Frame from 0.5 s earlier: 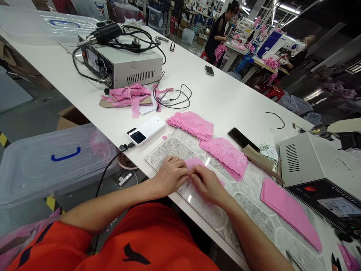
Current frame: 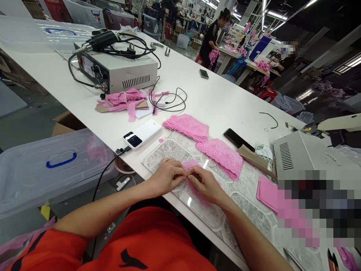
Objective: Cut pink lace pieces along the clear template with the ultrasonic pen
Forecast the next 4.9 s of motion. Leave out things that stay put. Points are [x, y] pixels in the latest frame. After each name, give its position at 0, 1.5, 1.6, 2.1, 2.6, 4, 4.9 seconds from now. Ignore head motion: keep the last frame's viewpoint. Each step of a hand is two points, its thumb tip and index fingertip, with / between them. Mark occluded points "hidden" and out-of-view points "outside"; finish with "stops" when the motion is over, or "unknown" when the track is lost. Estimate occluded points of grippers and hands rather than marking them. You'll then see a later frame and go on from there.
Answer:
pink lace piece: [191, 167] [190, 168] [190, 168] [190, 168] [190, 168] [194, 178] [194, 178]
left hand: [185, 177]/[185, 180] [182, 177]/[185, 180] [181, 177]/[184, 180] [182, 178]/[184, 180] [182, 178]/[184, 180] [198, 157]/[199, 155] [203, 148]/[201, 149]
right hand: [188, 176]/[188, 179] [190, 178]/[185, 178] [190, 178]/[185, 179] [188, 178]/[184, 181] [188, 180]/[185, 181] [213, 156]/[213, 153] [214, 153]/[211, 155]

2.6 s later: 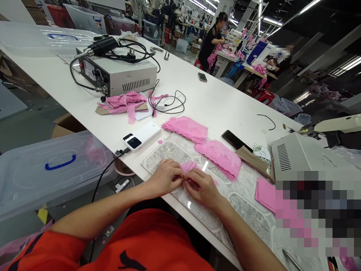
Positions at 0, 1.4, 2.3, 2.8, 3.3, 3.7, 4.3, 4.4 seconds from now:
pink lace piece: [189, 169] [192, 178] stops
pink lace piece: hidden [221, 151] [223, 151] [222, 152] [225, 149] [236, 150] [251, 223] [252, 223]
left hand: [181, 179]/[183, 181] [196, 158]/[198, 156] [201, 150]/[200, 151] [205, 146]/[205, 148] [228, 161]/[218, 153] [238, 162]/[226, 155] [228, 203]/[224, 207] [231, 207]/[230, 210]
right hand: [187, 181]/[184, 182] [211, 158]/[212, 154] [213, 154]/[210, 156] [207, 151]/[207, 147] [232, 142]/[230, 141] [252, 145]/[250, 147] [276, 235]/[274, 244] [277, 235]/[273, 242]

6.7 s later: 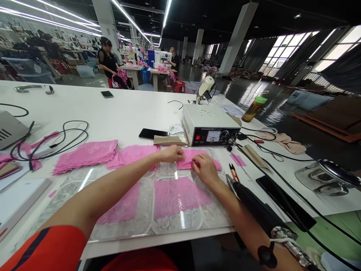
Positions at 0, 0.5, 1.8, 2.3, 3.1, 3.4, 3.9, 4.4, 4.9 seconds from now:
plain pink fabric piece: [195, 158] [196, 159] [186, 192] [178, 187] stops
left hand: [186, 160]/[185, 157] [187, 159]/[187, 160] [176, 207]/[171, 212] [206, 201]/[204, 201] [202, 194]/[203, 200] [202, 195]/[204, 200] [206, 207]/[204, 200] [201, 197]/[202, 202] [201, 198]/[203, 201]
right hand: [194, 162]/[191, 162] [195, 162]/[192, 161] [215, 197]/[211, 196] [217, 198]/[216, 199] [216, 201]/[214, 200] [216, 201]/[213, 200] [216, 201]/[213, 199] [216, 201]/[213, 199] [217, 197]/[215, 199]

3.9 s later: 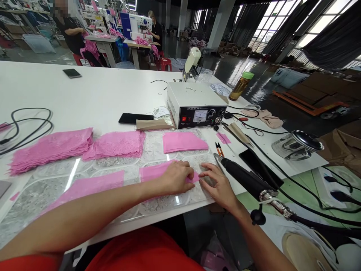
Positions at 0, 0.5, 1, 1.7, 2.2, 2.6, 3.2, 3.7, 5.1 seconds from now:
plain pink fabric piece: [162, 173] [163, 172] [163, 173] [162, 173] [162, 172] [162, 172] [162, 172] [158, 173] [162, 183]
left hand: [192, 186]/[191, 180] [188, 177]/[189, 182] [187, 178]/[190, 181] [187, 177]/[189, 181] [188, 177]/[188, 182] [187, 178]/[188, 182] [187, 178]/[189, 182] [185, 174]/[187, 177] [184, 177]/[183, 179]
right hand: [201, 179]/[199, 178] [202, 179]/[199, 178] [203, 176]/[201, 178] [200, 171]/[198, 172] [200, 169]/[198, 173] [201, 169]/[200, 173] [200, 168]/[200, 173] [191, 169]/[191, 174] [192, 173]/[193, 177]

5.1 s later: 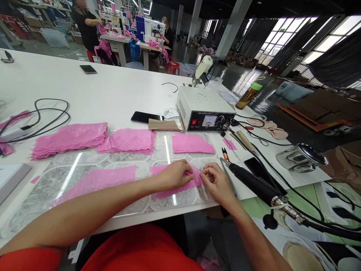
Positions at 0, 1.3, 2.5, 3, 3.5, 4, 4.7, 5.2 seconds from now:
plain pink fabric piece: [170, 181] [175, 180] [175, 180] [175, 180] [174, 179] [178, 176] stops
plain pink fabric piece: [193, 176] [121, 185] [114, 189] [112, 189] [96, 181] stops
black ultrasonic pen: [253, 184] [253, 184] [253, 184] [253, 184] [253, 184] [253, 184] [253, 184] [266, 186]
left hand: [193, 177]/[192, 179] [89, 183]/[79, 193] [91, 210]/[108, 195] [84, 211]/[103, 202] [139, 194]/[153, 185] [154, 193]/[168, 181] [157, 192]/[171, 179] [187, 184]/[198, 181]
right hand: [200, 173]/[201, 178] [142, 170]/[144, 173] [138, 195]/[127, 196] [130, 201]/[123, 204] [195, 178]/[191, 174] [211, 182]/[206, 176] [210, 185]/[204, 176] unknown

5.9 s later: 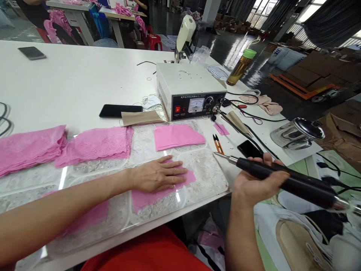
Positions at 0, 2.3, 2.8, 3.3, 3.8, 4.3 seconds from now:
black ultrasonic pen: [285, 179] hidden hidden [228, 198] [180, 217] [188, 214]
left hand: [174, 187]/[187, 181] [132, 210]/[146, 203] [135, 210]/[139, 211] [131, 214]/[146, 201] [137, 208]/[149, 194] [141, 206]/[151, 190]

